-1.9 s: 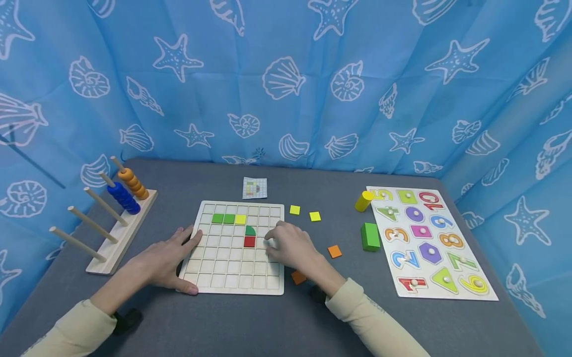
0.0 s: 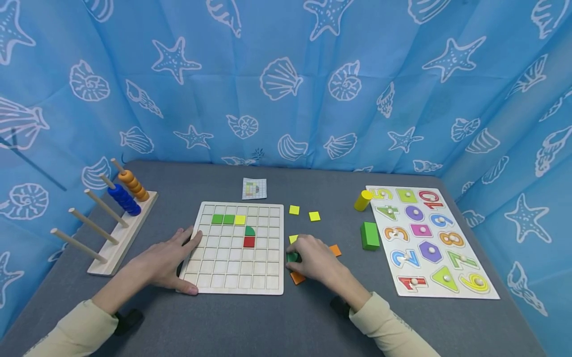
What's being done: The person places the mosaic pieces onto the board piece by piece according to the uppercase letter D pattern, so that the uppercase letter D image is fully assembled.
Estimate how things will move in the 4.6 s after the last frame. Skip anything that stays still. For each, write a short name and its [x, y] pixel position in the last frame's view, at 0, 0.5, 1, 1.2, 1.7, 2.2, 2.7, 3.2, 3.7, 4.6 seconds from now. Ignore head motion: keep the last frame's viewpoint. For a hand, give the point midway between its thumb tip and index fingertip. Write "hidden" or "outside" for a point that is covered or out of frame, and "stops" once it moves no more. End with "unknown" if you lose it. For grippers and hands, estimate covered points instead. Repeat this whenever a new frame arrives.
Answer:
green quarter-circle tile: [292, 257] [290, 254] [269, 253] [258, 254] [246, 254] stops
right hand: [291, 260] [289, 258] [267, 256] [256, 258] [246, 259] [253, 258] [255, 255] [254, 254] [264, 256] [314, 276]

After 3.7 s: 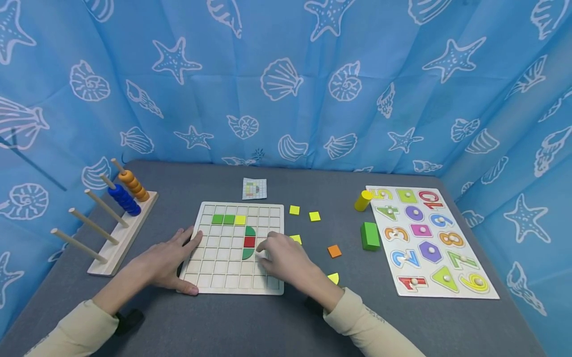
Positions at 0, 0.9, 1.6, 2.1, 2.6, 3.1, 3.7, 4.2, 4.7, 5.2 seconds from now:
yellow quarter-circle tile: [334, 279] hidden [331, 278] [320, 274] [320, 274] [315, 272] [282, 266] [243, 268] [231, 268] [232, 267]
right hand: [264, 256] [315, 277] [330, 284] [320, 278] [322, 276] [317, 274] [285, 268] [248, 270] [237, 269] [239, 269]

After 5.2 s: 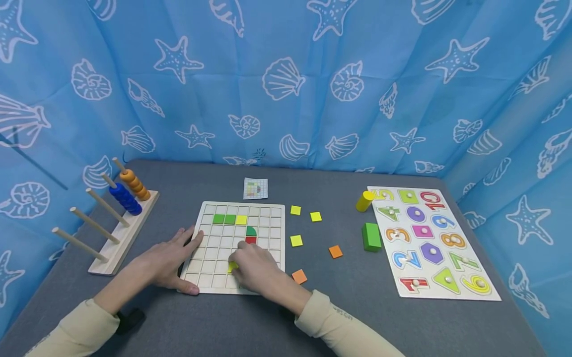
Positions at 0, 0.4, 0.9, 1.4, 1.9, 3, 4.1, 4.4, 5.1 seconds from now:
orange square tile: [299, 277] [299, 277] [299, 277] hidden hidden [295, 280] [277, 271] [259, 266] [227, 265]
right hand: [240, 269] [239, 268] [241, 268] [260, 270] [287, 277] [298, 282] [277, 273] [261, 267] [229, 267]

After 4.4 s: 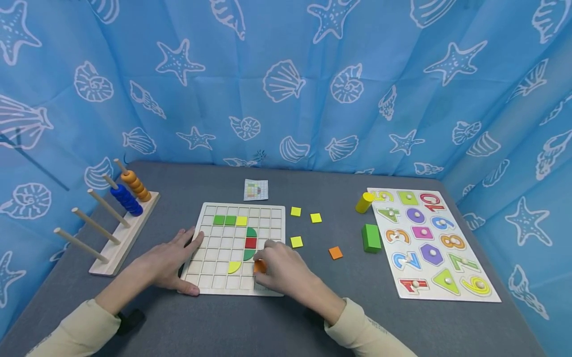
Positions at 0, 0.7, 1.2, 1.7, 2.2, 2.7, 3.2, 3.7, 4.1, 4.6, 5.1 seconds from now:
orange square tile: [259, 267] [228, 266] [217, 268] stops
right hand: [261, 268] [229, 268] [222, 273] [223, 271] [225, 270] [223, 269] [242, 255] [275, 247] [307, 248] [330, 253] [333, 256]

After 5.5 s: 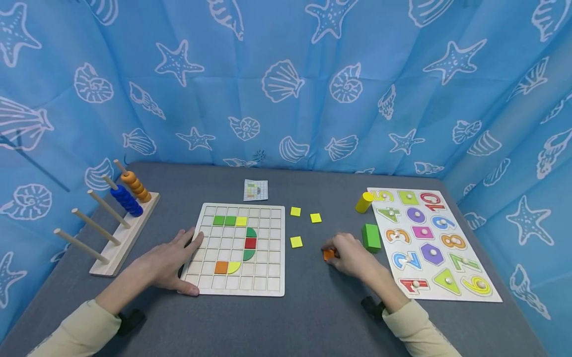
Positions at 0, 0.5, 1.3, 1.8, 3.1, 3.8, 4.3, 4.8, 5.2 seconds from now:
orange square tile: [328, 255] [310, 256] [253, 255] [219, 263] [206, 268] stops
right hand: [330, 257] [312, 257] [255, 257] [220, 264] [219, 266] [227, 254] [255, 247] [284, 245] [298, 245]

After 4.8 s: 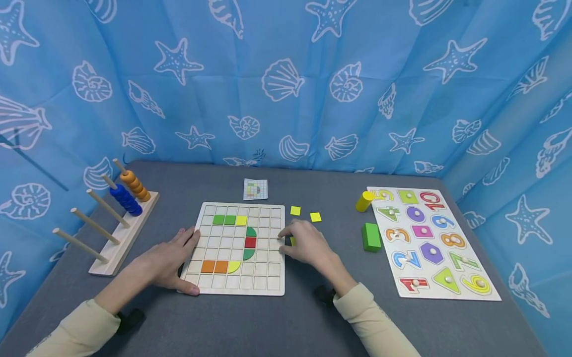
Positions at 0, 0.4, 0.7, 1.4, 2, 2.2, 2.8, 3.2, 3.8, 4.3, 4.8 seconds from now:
yellow square tile: [294, 241] [296, 243] [296, 243] [292, 243] [290, 241] [281, 240] [244, 244] [221, 251] [208, 253] stops
right hand: [284, 245] [298, 245] [299, 243] [296, 244] [293, 243] [284, 243] [248, 246] [225, 252] [213, 256] [215, 255] [218, 251]

